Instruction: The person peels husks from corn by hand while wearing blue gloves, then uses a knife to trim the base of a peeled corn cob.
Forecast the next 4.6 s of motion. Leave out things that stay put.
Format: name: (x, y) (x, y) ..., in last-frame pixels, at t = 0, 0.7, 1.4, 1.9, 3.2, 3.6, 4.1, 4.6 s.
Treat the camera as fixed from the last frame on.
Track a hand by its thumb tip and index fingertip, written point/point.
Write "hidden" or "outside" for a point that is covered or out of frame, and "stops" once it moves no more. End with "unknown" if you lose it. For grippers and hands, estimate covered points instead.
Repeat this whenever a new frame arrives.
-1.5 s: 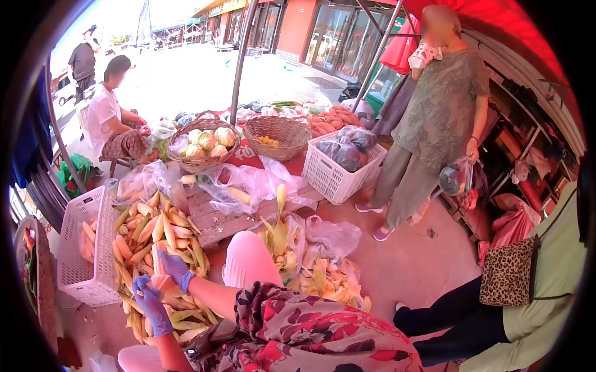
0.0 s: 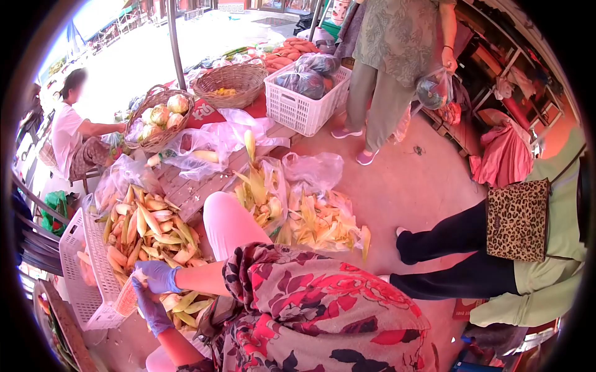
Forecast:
short peeled corn cob: (128, 294) (134, 312) (142, 278) (109, 279) (149, 293) (152, 277) (68, 243) (81, 261)
pale corn husk scrap: hidden (140, 305) (160, 302) (138, 281) hidden hidden hidden hidden
left hand: (134, 281)/(139, 270) (118, 307)/(120, 298) (130, 285)/(134, 285) (122, 269)/(115, 271) (126, 300)/(126, 295) (118, 304)/(124, 305) (107, 308)/(110, 309) (112, 305)/(114, 305)
right hand: (146, 290)/(140, 278) (144, 317)/(143, 311) (158, 295)/(156, 294) (149, 294)/(153, 292) (142, 276)/(132, 263) (126, 289)/(134, 293) (66, 257)/(70, 259) (157, 256)/(162, 259)

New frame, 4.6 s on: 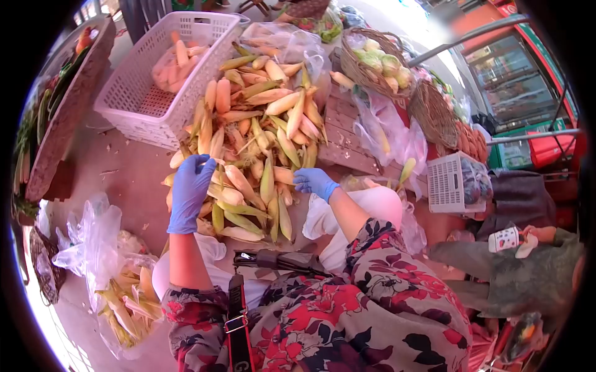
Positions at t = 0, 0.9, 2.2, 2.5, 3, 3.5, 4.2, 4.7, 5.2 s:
long pointed ear of corn: (310, 155) (310, 155) (310, 155) (310, 155) (307, 153) (304, 148) (271, 119) (256, 126) (253, 138)
left hand: (212, 162)/(207, 159) (238, 162)/(233, 162) (197, 154)/(192, 153) (187, 153)/(184, 149) (199, 153)/(197, 151) (284, 168)/(279, 146) (267, 139)/(256, 141) (261, 132)/(258, 123) (254, 130)/(253, 126)
right hand: (299, 168)/(294, 173) (326, 168)/(317, 173) (301, 169)/(298, 172) (279, 183)/(285, 183) (299, 173)/(297, 178) (300, 145)/(301, 143) (270, 122)/(267, 124) (266, 128)/(266, 131) (263, 121)/(256, 123)

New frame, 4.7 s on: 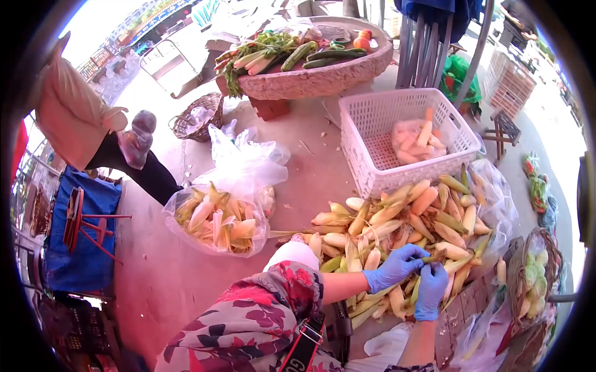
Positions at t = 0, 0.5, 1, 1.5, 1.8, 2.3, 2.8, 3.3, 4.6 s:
long pointed ear of corn: (424, 260) (415, 265) (402, 261) (397, 253) (396, 241) (402, 249) (414, 253) (437, 262) (421, 312)
bunch of green corn husks: hidden hidden hidden hidden hidden hidden hidden (412, 270) (354, 298)
left hand: (422, 262)/(426, 255) (419, 257)/(422, 254) (415, 226)/(418, 237) (402, 210)/(401, 218) (388, 196)/(386, 200) (398, 197)/(400, 213) (410, 217)/(411, 223) (422, 227)/(425, 230) (401, 312)/(404, 307)
right hand: (427, 263)/(424, 266) (430, 258)/(425, 254) (416, 263)/(416, 256) (404, 269)/(403, 265) (403, 290)/(402, 287) (403, 287)/(415, 280) (397, 283)/(398, 296) (418, 281)/(416, 276) (361, 309)/(361, 304)

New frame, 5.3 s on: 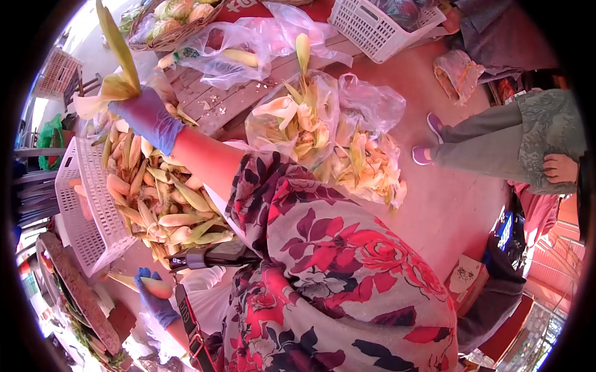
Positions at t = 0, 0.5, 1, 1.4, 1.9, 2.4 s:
long pointed ear of corn: (147, 285) (147, 294) (141, 256) (124, 249) (153, 282) (204, 116)
bunch of green corn husks: (116, 79) (330, 118) (305, 110) stops
left hand: (138, 277)/(142, 268) (131, 290)/(137, 277) (134, 263)/(133, 244) (130, 263)/(121, 244) (134, 287)/(130, 270) (158, 268)/(156, 258)
right hand: (114, 109)/(120, 107) (319, 139)/(329, 132) (210, 151)/(204, 131) (149, 258)/(135, 234) (173, 295)/(162, 278) (230, 125)/(202, 132)

